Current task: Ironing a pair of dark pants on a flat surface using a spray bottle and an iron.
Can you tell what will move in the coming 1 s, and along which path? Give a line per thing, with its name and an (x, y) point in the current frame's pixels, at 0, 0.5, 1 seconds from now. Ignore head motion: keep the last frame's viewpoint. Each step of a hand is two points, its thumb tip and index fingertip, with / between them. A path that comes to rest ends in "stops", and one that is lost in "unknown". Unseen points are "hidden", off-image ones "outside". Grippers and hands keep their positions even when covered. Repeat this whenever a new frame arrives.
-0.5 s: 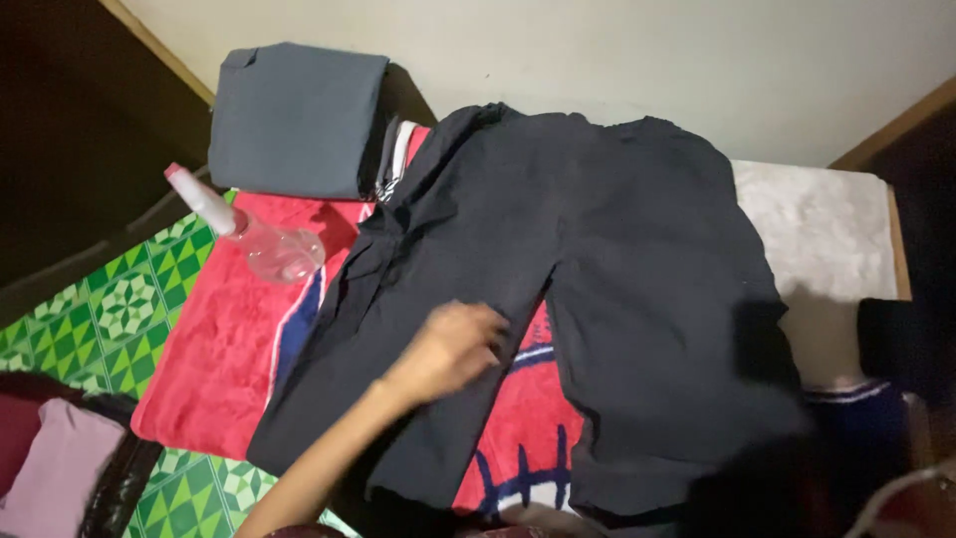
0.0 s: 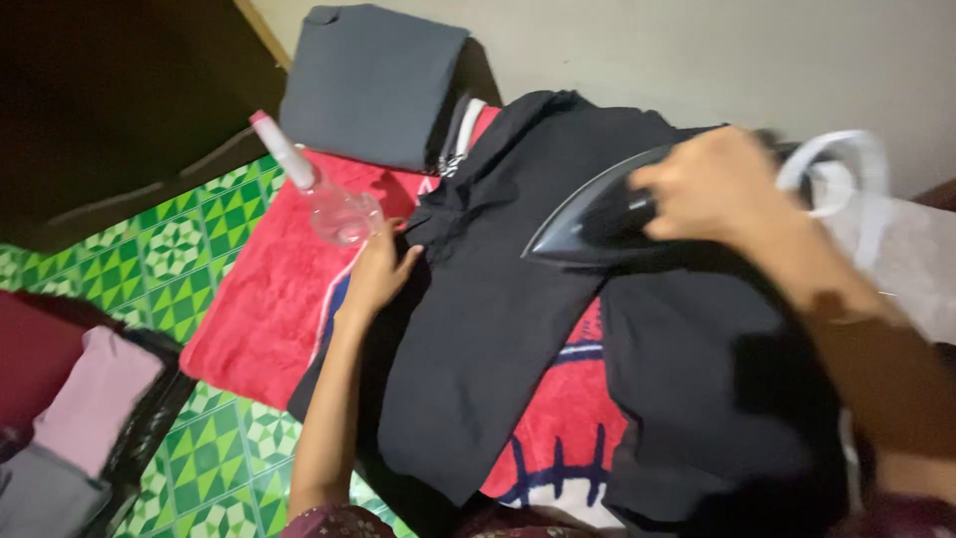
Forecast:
black iron with white cord: (635, 212) (540, 264) (517, 262)
left hand: (414, 243)/(391, 214) (410, 247)/(393, 245) (411, 246)/(395, 246)
right hand: (659, 218)/(643, 188) (552, 268)/(540, 254) (526, 265)/(529, 252)

